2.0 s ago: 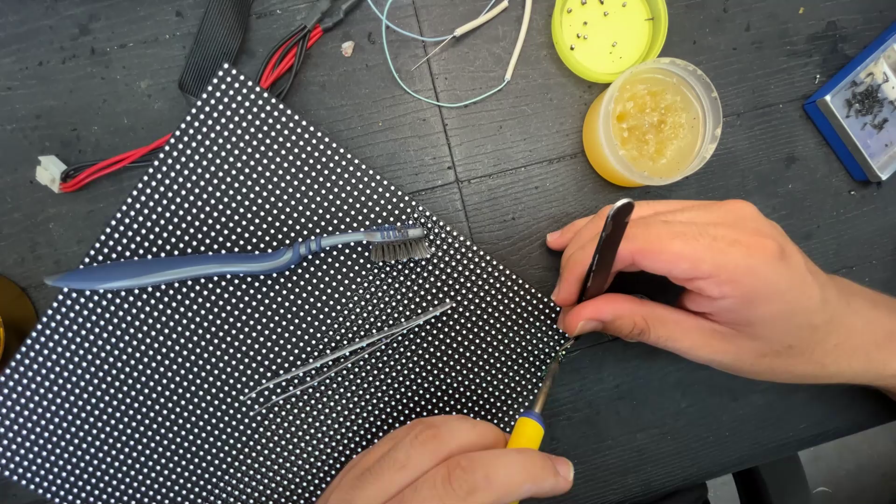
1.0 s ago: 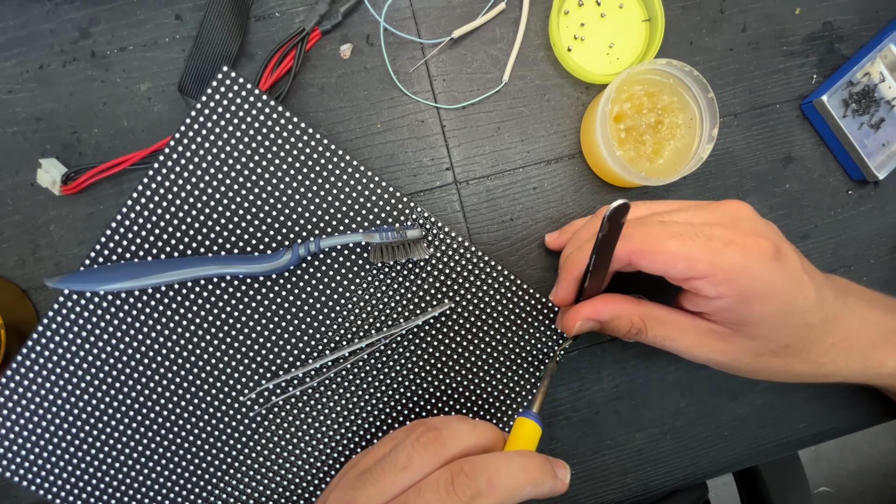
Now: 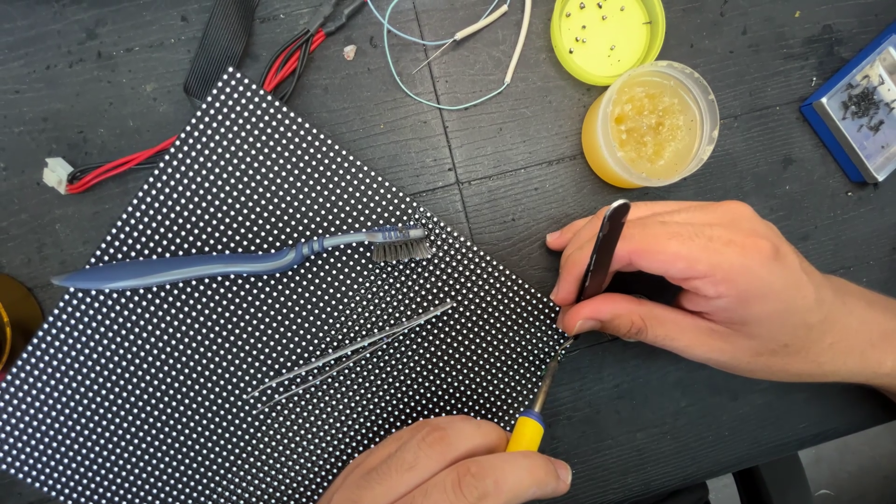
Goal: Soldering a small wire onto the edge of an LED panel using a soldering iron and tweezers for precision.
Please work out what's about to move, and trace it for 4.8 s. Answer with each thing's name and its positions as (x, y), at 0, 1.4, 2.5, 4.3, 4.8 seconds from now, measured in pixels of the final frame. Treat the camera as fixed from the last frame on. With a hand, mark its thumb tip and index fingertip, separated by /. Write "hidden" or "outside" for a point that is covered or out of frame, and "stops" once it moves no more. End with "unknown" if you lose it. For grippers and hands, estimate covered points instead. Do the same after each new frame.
yellow and blue soldering iron: (525, 437) (529, 438) (528, 443) (517, 454) hidden
left hand: (532, 491)/(566, 481) (533, 492)/(570, 481) (530, 497)/(572, 493) (535, 469)/(517, 485) unknown

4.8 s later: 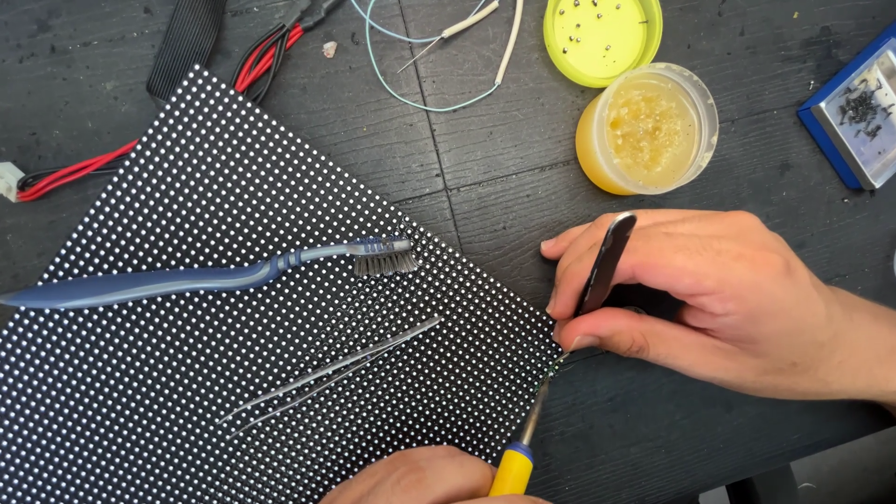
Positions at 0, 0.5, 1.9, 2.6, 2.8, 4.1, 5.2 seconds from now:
black tweezers: (602, 273) (601, 283) (602, 290) (604, 291) (604, 291) (606, 288) (619, 284)

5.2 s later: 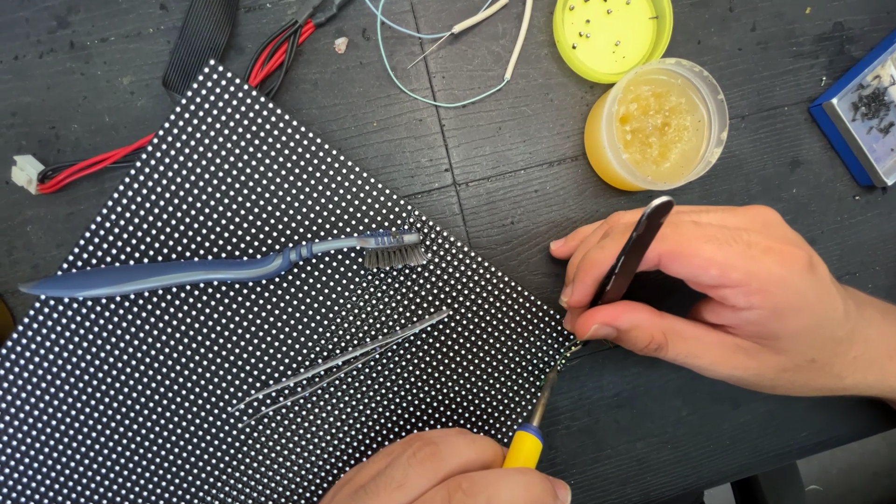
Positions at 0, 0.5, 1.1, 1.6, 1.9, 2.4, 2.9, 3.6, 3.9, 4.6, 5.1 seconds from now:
left hand: (531, 495)/(562, 488) (535, 493)/(564, 486) outside/(568, 497) (520, 499)/(563, 493) outside outside (530, 496)/outside (525, 497)/(566, 488) (523, 494)/(565, 489) outside/(566, 494) outside/(566, 497)

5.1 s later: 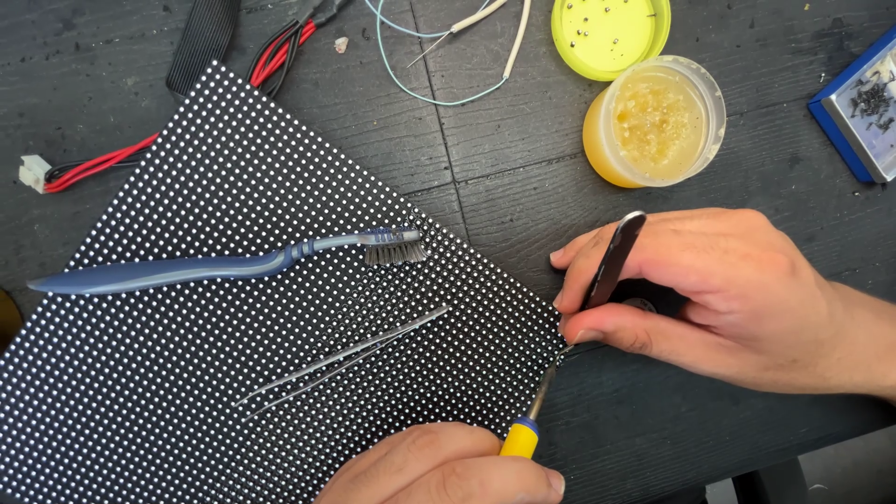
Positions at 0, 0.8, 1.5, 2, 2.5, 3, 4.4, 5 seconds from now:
black tweezers: (608, 270) (607, 270) (606, 271) (605, 271) (606, 270) (614, 267) (785, 255) (779, 301)
left hand: (522, 500)/(562, 491) (523, 501)/(562, 494) (520, 501)/(560, 494) (521, 499)/(560, 494) outside outside unknown
right hand: (588, 338)/(575, 315) (586, 337)/(576, 314) (585, 336)/(574, 313) (585, 339)/(574, 316) (586, 339)/(575, 316) (589, 339)/(577, 315) (755, 311)/(721, 290) (759, 350)/(722, 330)

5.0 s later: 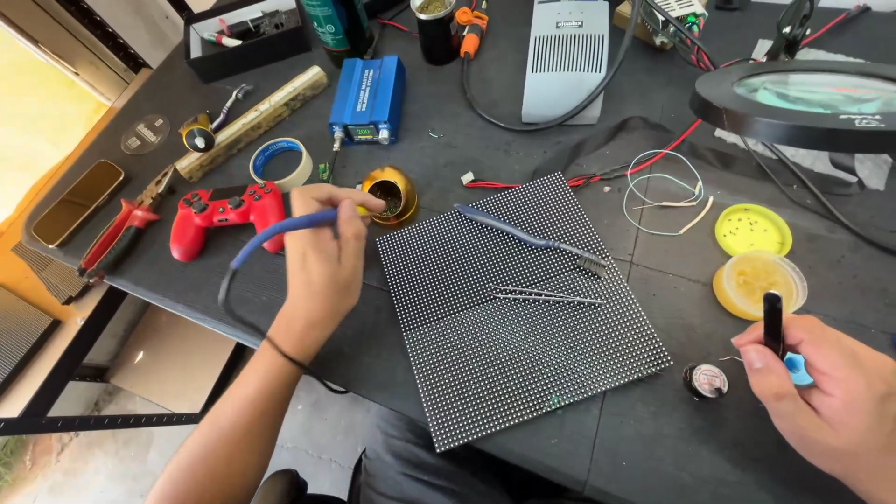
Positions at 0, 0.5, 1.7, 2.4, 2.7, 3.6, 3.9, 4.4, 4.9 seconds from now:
yellow and blue soldering iron: (336, 216) (321, 217) (312, 212) (400, 250) (559, 264) (606, 271) (602, 272) (607, 274) (598, 264)
black tweezers: (773, 328) (763, 334) (766, 325) (769, 310) (799, 358) (777, 356) (752, 408) (743, 413) (729, 409)
light blue solder spool: (794, 370) (794, 370) (794, 370) hidden hidden (791, 364) (737, 381) (735, 383) (737, 395)
left hand: (348, 201)/(358, 200) (336, 206)/(342, 205) (331, 206)/(336, 214) (400, 245)/(412, 243) (563, 259)/(566, 263) (609, 266)/(611, 275) (603, 266)/(606, 275) (605, 272)/(608, 276) (595, 259)/(601, 266)
right hand: (758, 348)/(745, 343) (748, 355)/(736, 349) (751, 353)/(738, 349) (749, 331)/(728, 325) (776, 355)/(748, 347) (754, 366)/(768, 335) (717, 400)/(729, 360) (715, 402)/(726, 365) (728, 410)/(727, 363)

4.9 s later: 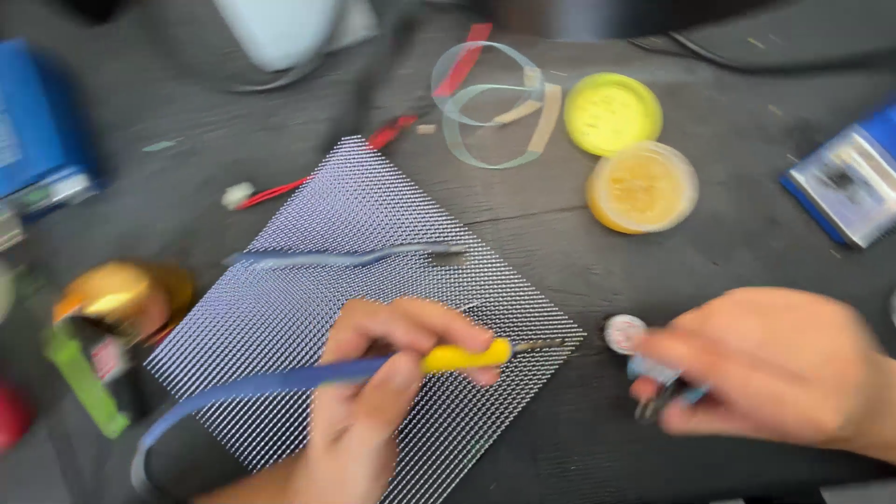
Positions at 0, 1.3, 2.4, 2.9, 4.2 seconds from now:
yellow and blue soldering iron: (406, 364) outside outside outside (447, 502)
black tweezers: (658, 399) outside outside outside (705, 264)
light blue solder spool: (661, 377) (722, 351) (722, 351) (722, 351) (726, 293)
left hand: (395, 365)/(414, 361) outside outside outside outside/(475, 496)
right hand: (655, 393)/(636, 337) outside outside outside (700, 326)/(709, 262)

